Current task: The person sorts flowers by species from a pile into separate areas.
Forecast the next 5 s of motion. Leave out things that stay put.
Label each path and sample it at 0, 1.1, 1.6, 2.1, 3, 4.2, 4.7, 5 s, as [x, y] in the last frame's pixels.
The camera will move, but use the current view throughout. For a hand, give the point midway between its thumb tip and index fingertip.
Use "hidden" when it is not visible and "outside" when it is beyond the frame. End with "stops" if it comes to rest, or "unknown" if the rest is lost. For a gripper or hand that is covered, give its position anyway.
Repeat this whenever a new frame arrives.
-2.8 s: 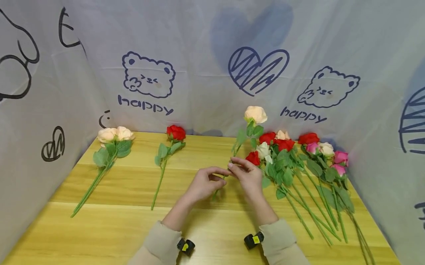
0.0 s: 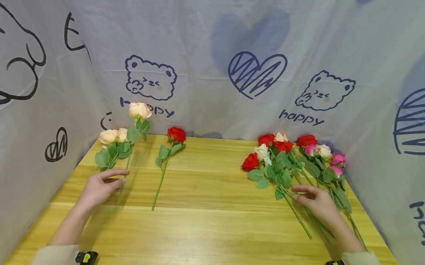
large peach rose: [133, 138] [126, 154] stops
white rose: [275, 176] [275, 177] [273, 177] [273, 172] [265, 142] [243, 136] stops
left hand: [132, 173] [117, 186] [118, 185] [117, 181] [174, 157] [226, 176] [224, 178] [222, 176]
right hand: [286, 188] [281, 200] [281, 202] [280, 197] [259, 169] [230, 156] stops

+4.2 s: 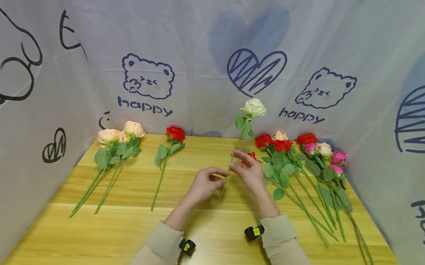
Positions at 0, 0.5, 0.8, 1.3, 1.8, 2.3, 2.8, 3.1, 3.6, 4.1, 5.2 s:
white rose: [242, 135] [240, 136] [241, 135] [214, 129] [170, 129] [127, 129] [104, 140] [105, 150] [107, 151] stops
red rose with narrow leaves: [269, 180] [269, 180] [269, 180] [269, 180] [269, 180] [269, 180] [269, 180] [260, 178] [269, 178] [270, 179] [267, 163]
left hand: [225, 176] [223, 177] [221, 175] [198, 172] [159, 171] [123, 172] [102, 177] [101, 183] [104, 187] [104, 186] [129, 165]
right hand: [229, 156] [228, 157] [229, 157] [245, 158] [269, 170] [280, 182] [281, 193] [282, 195] [282, 196] [282, 195] [269, 175]

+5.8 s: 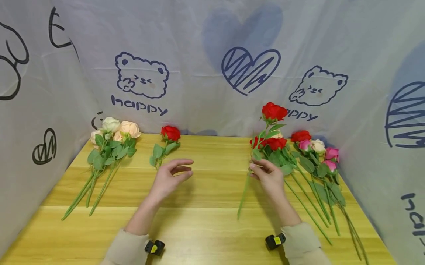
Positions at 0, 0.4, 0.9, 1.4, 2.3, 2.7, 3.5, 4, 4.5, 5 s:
red rose with narrow leaves: [257, 146] [244, 144] [229, 145] [226, 145] [197, 142] [182, 145] [171, 155] [173, 158] stops
left hand: [192, 166] [219, 174] [217, 178] [215, 178] [191, 173] [175, 176] [163, 183] [165, 185] stops
right hand: [247, 162] [236, 158] [221, 157] [220, 158] [243, 156] [264, 162] [282, 181] [281, 187] [278, 187] [278, 187]

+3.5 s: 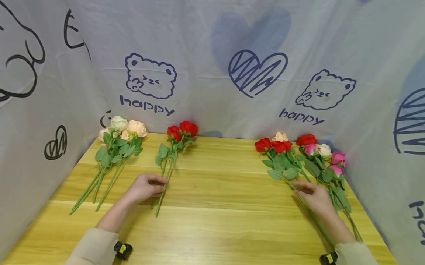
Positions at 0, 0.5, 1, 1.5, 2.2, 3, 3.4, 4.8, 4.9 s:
red rose with broad leaves: [283, 174] [281, 173] [280, 174] [280, 175] [277, 164] [251, 150] [239, 146] [212, 145] [206, 145]
left hand: [168, 183] [169, 184] [170, 185] [171, 184] [177, 175] [227, 175] [226, 179] [202, 178] [196, 178]
right hand: [287, 184] [286, 190] [282, 190] [282, 190] [274, 177] [240, 161] [230, 159] [254, 163] [261, 164]

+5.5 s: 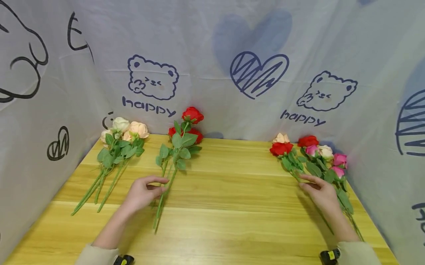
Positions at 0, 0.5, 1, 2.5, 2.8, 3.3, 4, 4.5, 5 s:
red rose with broad leaves: [176, 152] [170, 159] stops
red rose with few leaves: [295, 172] [295, 172] [293, 173] [286, 158] [268, 156] [244, 149] [236, 151] [230, 147] [214, 151]
left hand: [169, 182] [161, 186] [161, 187] [181, 162] [204, 162] [228, 176] [226, 181] [221, 180] [205, 181]
right hand: [294, 176] [294, 182] [293, 188] [279, 171] [261, 168] [237, 161] [228, 161] [227, 162] [255, 162]

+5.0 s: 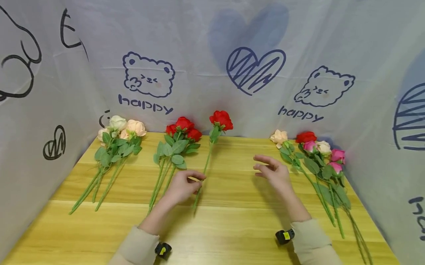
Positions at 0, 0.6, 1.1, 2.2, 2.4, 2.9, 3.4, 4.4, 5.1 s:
red rose with few leaves: [211, 149] [194, 160] stops
small peach rose: [294, 159] [294, 159] [295, 161] [291, 164] [291, 164] [291, 151] [273, 141] [240, 139] [237, 139]
left hand: [203, 178] [186, 185] [182, 185] [181, 185] [181, 185] [188, 169] [226, 165] [232, 176] [225, 176]
right hand: [253, 159] [296, 165] [300, 168] [296, 177] [294, 177] [287, 167] [264, 158] [236, 156] [242, 154]

